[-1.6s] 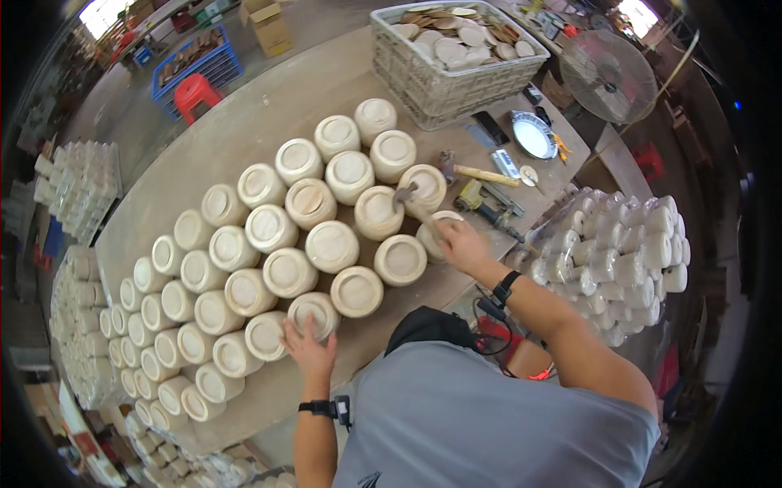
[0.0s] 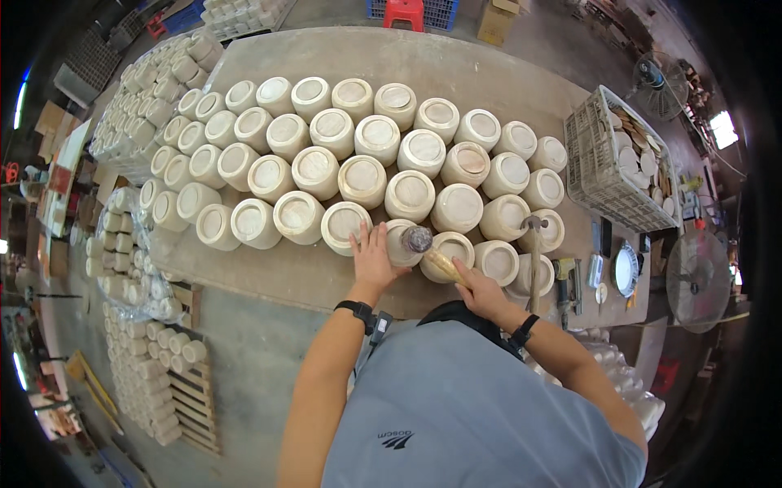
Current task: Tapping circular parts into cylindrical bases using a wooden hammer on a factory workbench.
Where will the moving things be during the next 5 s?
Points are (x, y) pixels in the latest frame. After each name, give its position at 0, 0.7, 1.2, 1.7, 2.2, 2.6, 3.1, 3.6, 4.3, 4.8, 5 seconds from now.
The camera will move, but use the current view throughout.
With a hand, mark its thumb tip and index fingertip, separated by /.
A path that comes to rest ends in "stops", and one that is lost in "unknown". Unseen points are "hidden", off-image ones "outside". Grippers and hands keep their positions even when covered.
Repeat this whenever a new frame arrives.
dark-headed mallet with yellow wooden handle: (434, 256) (446, 242) (439, 252) (426, 254) (422, 242) (423, 238) (431, 242) (445, 252) (424, 244) (451, 246) (430, 258)

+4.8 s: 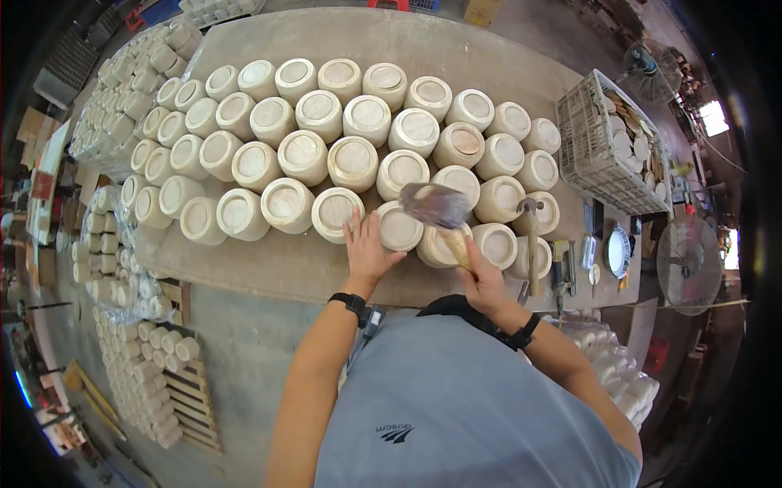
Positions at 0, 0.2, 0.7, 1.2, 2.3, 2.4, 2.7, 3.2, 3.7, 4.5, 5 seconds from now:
dark-headed mallet with yellow wooden handle: (448, 232) (426, 244) (423, 243) (419, 238) (430, 238) (429, 239) (448, 222) (442, 236) (424, 238) (455, 234) (445, 171)
right hand: (457, 272)/(460, 239) (451, 275)/(451, 245) (449, 280)/(447, 250) (444, 279)/(443, 250) (451, 271)/(453, 240) (448, 273)/(447, 243) (460, 266)/(468, 232) (457, 278)/(465, 243) (439, 283)/(442, 251) (469, 283)/(478, 250) (459, 223)/(467, 188)

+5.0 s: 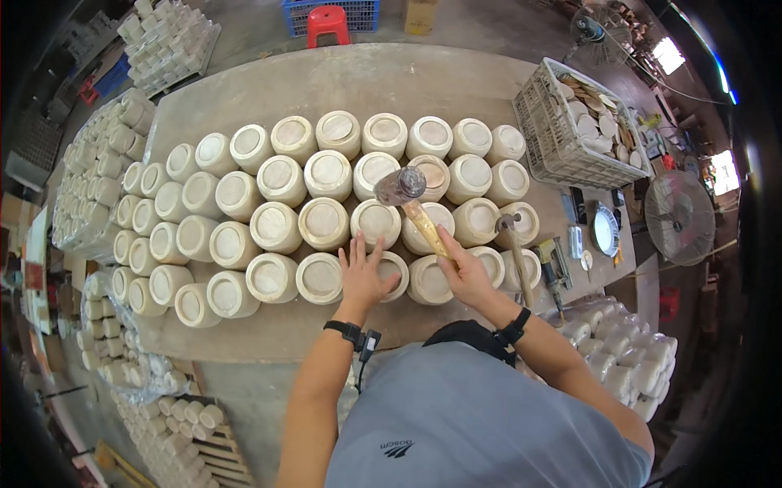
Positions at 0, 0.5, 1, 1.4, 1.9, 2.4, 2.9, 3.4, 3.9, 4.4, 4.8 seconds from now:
dark-headed mallet with yellow wooden handle: (415, 212) (413, 213) (406, 226) (409, 229) (363, 205) (340, 205) (355, 204) (367, 212) (357, 227) (348, 227) (340, 232)
left hand: (398, 275)/(381, 237) (398, 275)/(383, 238) (399, 275)/(386, 237) (400, 275)/(388, 236) (362, 261)/(346, 227) (363, 264)/(343, 230) stops
right hand: (439, 260)/(441, 225) (433, 253)/(433, 220) (423, 262)/(423, 232) (426, 264)/(429, 234) (398, 248)/(392, 214) (373, 248)/(364, 217) (382, 245)/(375, 214) (389, 245)/(387, 214) (389, 261)/(379, 235) (377, 259)/(367, 232) (371, 256)/(368, 227)

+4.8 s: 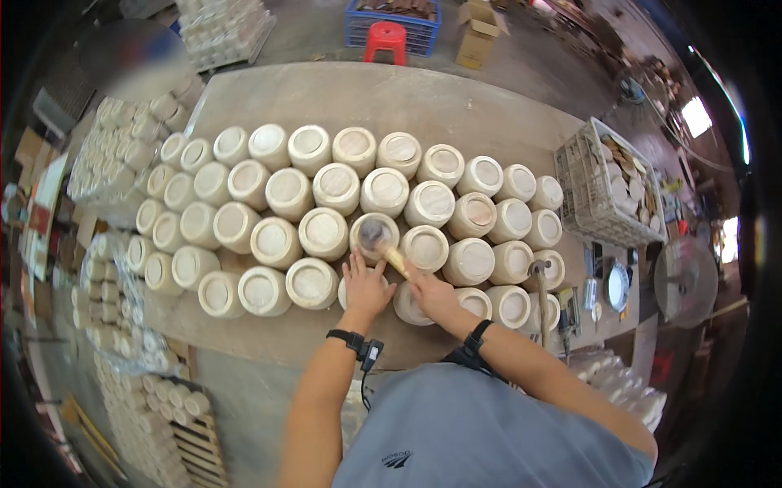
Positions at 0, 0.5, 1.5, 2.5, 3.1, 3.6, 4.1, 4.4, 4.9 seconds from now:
dark-headed mallet with yellow wooden handle: (390, 251) (396, 239) (389, 247) (398, 244) (384, 299) (386, 299) (392, 295) (399, 296) (446, 270)
left hand: (395, 287)/(385, 252) (388, 288)/(380, 254) (393, 287)/(384, 255) (396, 284)/(387, 246) (364, 316)/(336, 274) (368, 315)/(335, 277) (376, 312)/(344, 275) (373, 313)/(342, 277) (360, 314)/(331, 277)
right hand: (413, 279)/(419, 251) (414, 276)/(423, 246) (410, 283)/(407, 255) (415, 283)/(417, 256) (412, 327)/(407, 298) (416, 328)/(409, 302) (415, 332)/(412, 305) (419, 327)/(424, 300) (455, 317)/(466, 288)

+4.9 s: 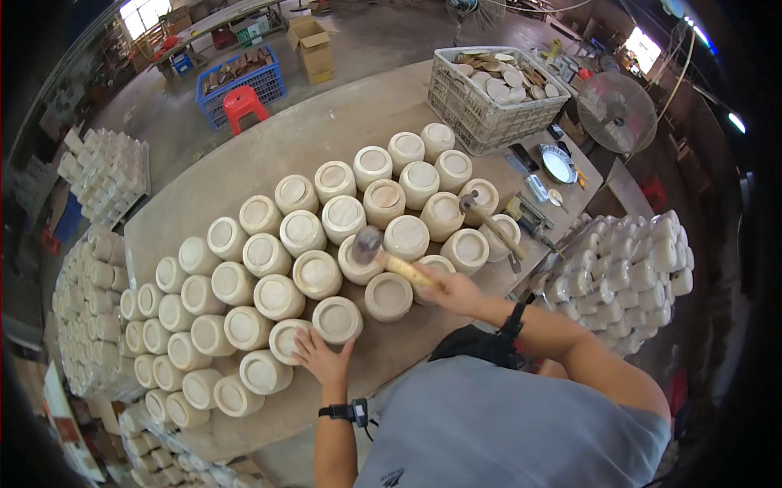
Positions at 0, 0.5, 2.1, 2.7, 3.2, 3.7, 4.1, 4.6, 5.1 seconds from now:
dark-headed mallet with yellow wooden handle: (390, 261) (459, 207) (433, 210) (454, 230) (439, 217) (446, 216) (437, 208) (428, 219) (443, 187)
left hand: (353, 342)/(310, 328) (393, 333)/(362, 314) (420, 237)/(393, 216) (395, 223)/(362, 203) (399, 224)/(365, 198) (404, 228)/(365, 200) stops
right hand: (425, 292)/(417, 264) (483, 242)/(479, 217) (465, 235)/(455, 211) (484, 251)/(475, 229) (468, 244)/(463, 222) (458, 240)/(454, 224) (442, 224)/(442, 208) (436, 233)/(432, 219) (447, 210)/(449, 181)

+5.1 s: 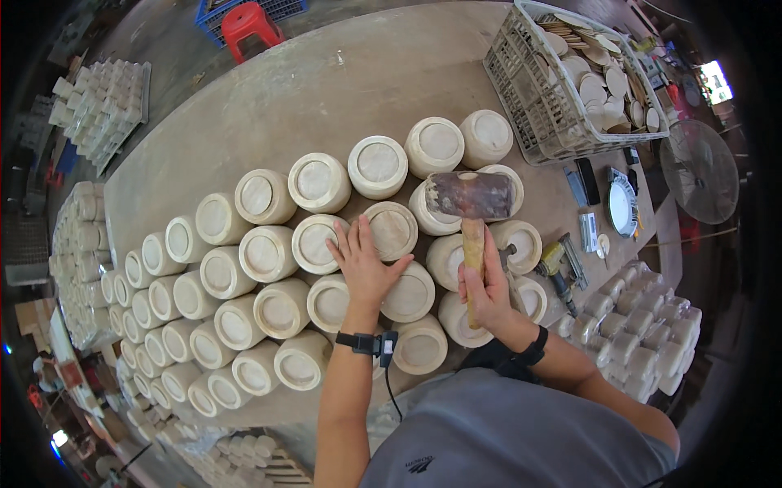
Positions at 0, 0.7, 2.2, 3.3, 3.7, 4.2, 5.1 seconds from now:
dark-headed mallet with yellow wooden handle: (472, 232) (428, 236) (427, 242) (425, 236) (461, 240) (423, 247) (425, 238)
right hand: (465, 270)/(483, 224) (442, 266)/(446, 225) (442, 271)/(443, 234) (448, 265)/(444, 228) (455, 272)/(456, 236) (451, 267)/(447, 234) (446, 265)/(438, 232)

